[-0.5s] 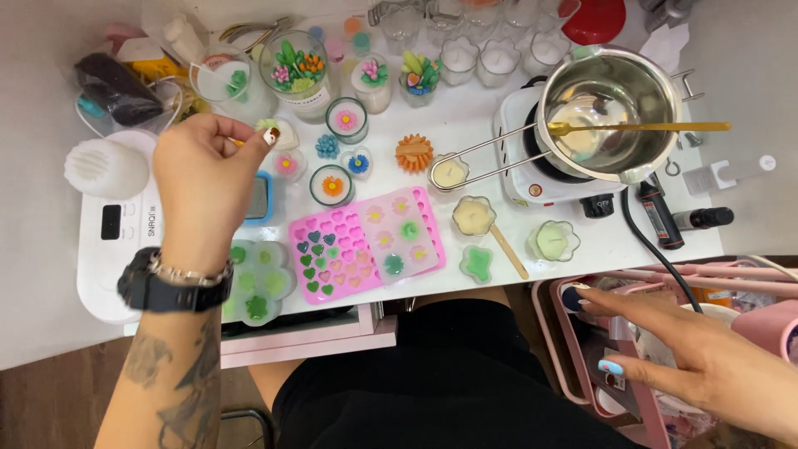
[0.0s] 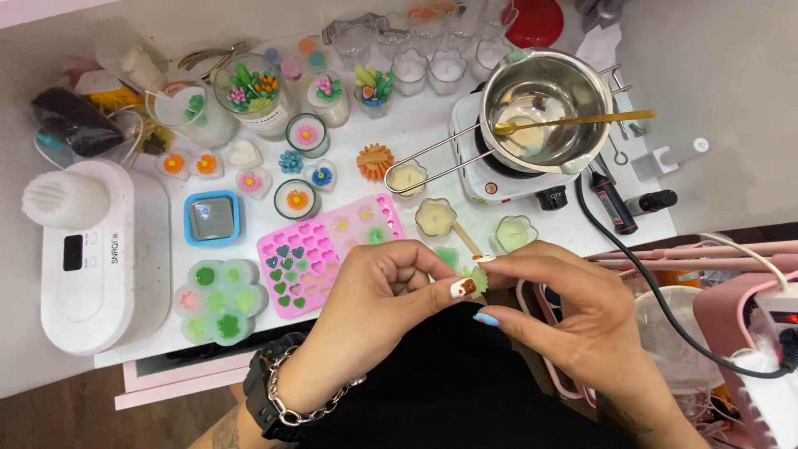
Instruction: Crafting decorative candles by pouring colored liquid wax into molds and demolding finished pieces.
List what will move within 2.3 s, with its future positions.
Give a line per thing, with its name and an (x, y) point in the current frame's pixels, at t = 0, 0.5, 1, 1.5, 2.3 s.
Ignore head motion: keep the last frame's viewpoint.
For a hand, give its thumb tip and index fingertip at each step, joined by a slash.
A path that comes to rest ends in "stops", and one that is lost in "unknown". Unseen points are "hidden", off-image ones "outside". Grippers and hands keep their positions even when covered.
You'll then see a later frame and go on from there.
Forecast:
light green wax succulent piece: (475, 281) (548, 216) (537, 135) stops
thin wooden stick tool: hidden (420, 336) (361, 326) (317, 345) (331, 349)
left hand: (461, 288)/(453, 292) (458, 283)/(474, 286) (383, 284)/(402, 275) (327, 305)/(338, 294) (328, 287)/(330, 324)
right hand: (490, 315)/(491, 259) (554, 238)/(562, 201) (654, 167)/(657, 152) (684, 141)/(698, 120) (740, 243)/(728, 251)

